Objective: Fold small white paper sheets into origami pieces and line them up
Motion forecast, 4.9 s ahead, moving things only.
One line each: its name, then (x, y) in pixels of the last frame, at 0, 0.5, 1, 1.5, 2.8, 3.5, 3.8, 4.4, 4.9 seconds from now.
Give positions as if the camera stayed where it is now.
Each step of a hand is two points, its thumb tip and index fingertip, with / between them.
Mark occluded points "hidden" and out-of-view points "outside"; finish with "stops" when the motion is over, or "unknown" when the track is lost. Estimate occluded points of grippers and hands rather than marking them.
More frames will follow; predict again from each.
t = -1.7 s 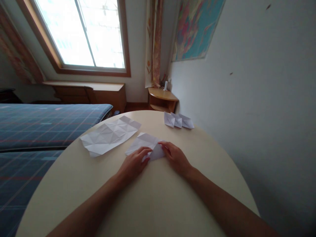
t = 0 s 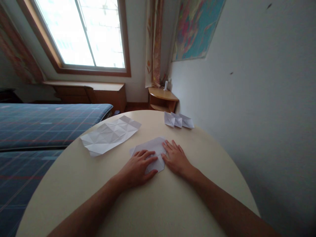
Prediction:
left hand: (155, 172)/(160, 159) (154, 170)/(159, 159) (153, 168)/(157, 156) (151, 163)/(153, 152) (152, 169)/(158, 157) (152, 169)/(157, 158) (152, 169)/(158, 158) (151, 163)/(154, 154) (149, 159)/(151, 151)
right hand: (162, 154)/(162, 143) (161, 155)/(162, 143) (160, 156)/(161, 145) (158, 158)/(156, 154) (162, 153)/(161, 147) (163, 154)/(163, 144) (163, 154)/(164, 143) (158, 159)/(156, 151) (158, 161)/(155, 159)

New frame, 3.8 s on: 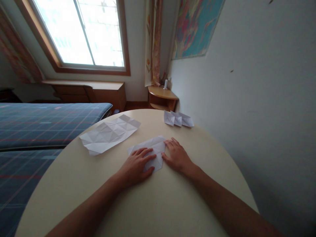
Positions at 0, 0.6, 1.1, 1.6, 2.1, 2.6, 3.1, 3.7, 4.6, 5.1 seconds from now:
white paper folded into a hat shape: (149, 151) (146, 149) (144, 149) (144, 148) (146, 148) (147, 145) (149, 147) (155, 150) stops
left hand: (152, 168)/(157, 157) (150, 162)/(154, 153) (149, 158)/(151, 150) (146, 157)/(151, 150) (151, 159)/(152, 150) (145, 149)/(145, 145) (142, 152)/(145, 146) (152, 164)/(154, 153) (150, 161)/(149, 150) (151, 164)/(151, 151)
right hand: (163, 153)/(163, 142) (158, 158)/(156, 150) (158, 160)/(155, 158) (156, 164)/(153, 161) (157, 161)/(154, 159) (160, 156)/(154, 152) (157, 164)/(151, 157) (157, 164)/(151, 158) (156, 165)/(151, 154) (154, 168)/(151, 152)

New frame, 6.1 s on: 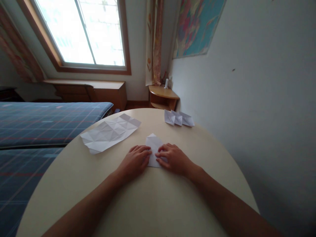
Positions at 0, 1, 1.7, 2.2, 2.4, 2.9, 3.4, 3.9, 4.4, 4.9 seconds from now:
white paper folded into a hat shape: (154, 152) (154, 155) (159, 164) (157, 161) (154, 156) (151, 152) (159, 167) (158, 166) (156, 161) (152, 151)
left hand: (149, 157)/(153, 154) (154, 162)/(156, 153) (155, 180)/(163, 162) (154, 173)/(159, 159) (151, 167)/(155, 155) (149, 160)/(148, 152) (151, 176)/(161, 162) (151, 173)/(159, 158) (148, 168)/(155, 157) (147, 159)/(150, 155)
right hand: (157, 160)/(155, 157) (155, 164)/(152, 151) (163, 154)/(157, 152) (163, 153)/(156, 148) (163, 151)/(157, 149) (165, 151)/(163, 155) (160, 156)/(153, 151) (160, 158)/(154, 150) (159, 155)/(155, 152) (159, 160)/(156, 157)

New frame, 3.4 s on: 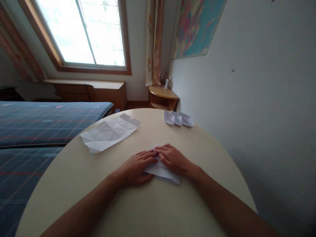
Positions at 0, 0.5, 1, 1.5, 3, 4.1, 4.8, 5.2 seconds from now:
white paper folded into a hat shape: (159, 167) (158, 165) (155, 161) (151, 150) (151, 149) stops
left hand: (150, 175)/(160, 162) (150, 172)/(158, 158) (148, 168)/(154, 156) (146, 159)/(149, 155) (146, 156)/(151, 154) (148, 157)/(153, 153) (145, 153)/(148, 148) (150, 156)/(152, 150)
right hand: (160, 156)/(152, 150) (159, 158)/(153, 150) (159, 155)/(155, 152) (158, 159)/(155, 157) (152, 164)/(150, 150) (154, 160)/(150, 148) (152, 161)/(152, 147) (152, 160)/(155, 145)

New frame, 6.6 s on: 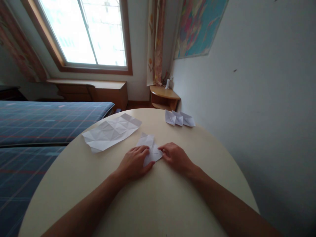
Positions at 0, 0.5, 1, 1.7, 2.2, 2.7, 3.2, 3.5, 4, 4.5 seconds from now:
white paper folded into a hat shape: (149, 151) (149, 148) (151, 145) (151, 141) (152, 140) stops
left hand: (152, 162)/(151, 155) (149, 161)/(153, 156) (144, 155)/(149, 152) (138, 145)/(137, 144) (139, 141)/(135, 139) (139, 142)/(137, 139) stops
right hand: (164, 153)/(158, 150) (163, 153)/(156, 149) (162, 151)/(157, 149) (164, 144)/(165, 144) (168, 138)/(170, 135) (170, 138)/(172, 135) (171, 137)/(172, 136) (171, 137)/(172, 136) (170, 138)/(170, 137) (169, 138)/(168, 135)

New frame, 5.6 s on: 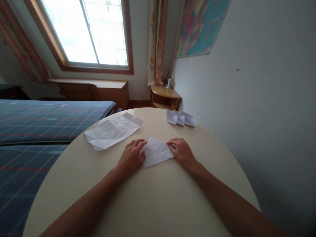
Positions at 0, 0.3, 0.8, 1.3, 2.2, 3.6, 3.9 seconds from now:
white paper folded into a hat shape: (155, 151) (154, 156) (153, 156) (157, 148) (155, 145) stops
left hand: (142, 152)/(148, 143) (143, 159)/(154, 148) (144, 160)/(151, 145) (153, 158)/(152, 144) (149, 156)/(149, 147) (142, 146)/(144, 142) (141, 147)/(144, 143)
right hand: (169, 146)/(165, 145) (164, 149)/(161, 146) (157, 158)/(159, 144) (159, 155)/(165, 141) (161, 154)/(164, 140) (171, 141)/(168, 138) (173, 143)/(167, 137)

